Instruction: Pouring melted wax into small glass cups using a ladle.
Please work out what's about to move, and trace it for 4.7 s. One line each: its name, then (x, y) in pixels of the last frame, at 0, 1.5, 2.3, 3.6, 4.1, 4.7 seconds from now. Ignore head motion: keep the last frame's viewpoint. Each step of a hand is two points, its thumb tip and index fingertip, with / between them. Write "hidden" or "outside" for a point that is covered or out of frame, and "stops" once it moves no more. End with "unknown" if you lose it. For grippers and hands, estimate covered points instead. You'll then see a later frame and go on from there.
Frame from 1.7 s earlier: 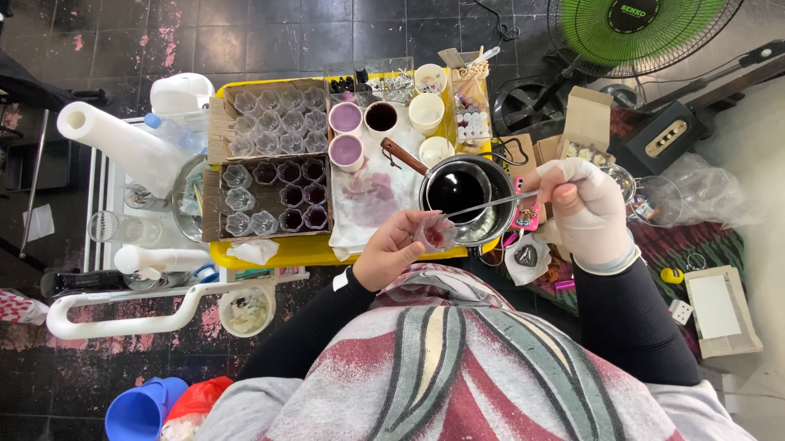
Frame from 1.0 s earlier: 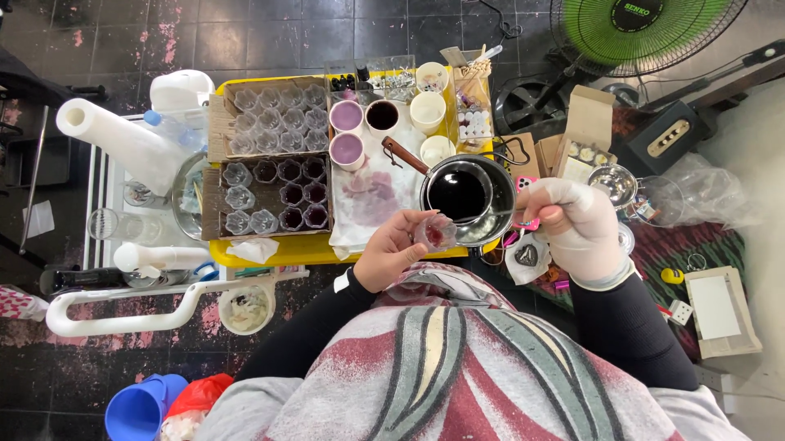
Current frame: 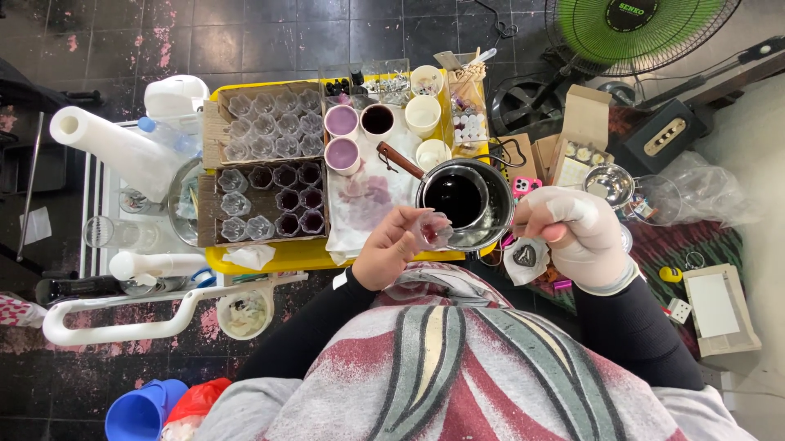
small clear faceted cup: (432, 230) (426, 237) (430, 233) (431, 227) (425, 227) (418, 221)
long thin metal spoon: (486, 227) (476, 213) (477, 225) (472, 242) (462, 239) (454, 233)
left hand: (412, 232)/(424, 216) (400, 224)/(428, 221) (404, 221)/(428, 211) (404, 217)/(428, 205) (399, 217)/(422, 206) (394, 211)/(417, 202)
right hand: (546, 242)/(532, 232) (533, 222)/(522, 215) (523, 247)/(519, 232) (483, 273)/(496, 255) (477, 268)/(490, 247) (464, 269)/(476, 247)

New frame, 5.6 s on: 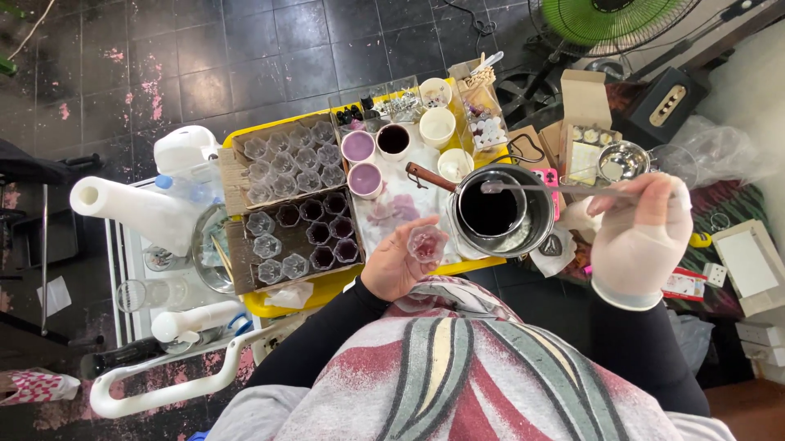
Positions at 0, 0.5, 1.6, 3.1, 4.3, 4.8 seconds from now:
small clear faceted cup: (426, 244) (431, 243) (431, 232) (451, 214) (449, 215) (443, 220)
long thin metal spoon: (558, 189) (556, 185) (517, 184) (518, 188) (510, 177) (524, 172)
left hand: (398, 227)/(432, 219) (427, 265)/(438, 221) (440, 254)/(431, 216) (462, 229)/(440, 203) (459, 231)/(439, 201) (453, 234)/(435, 209)
right hand: (671, 188)/(635, 196) (622, 173)/(602, 181) (564, 160)/(549, 173) (599, 161)/(577, 171) (572, 138)/(554, 150) (578, 145)/(563, 157)

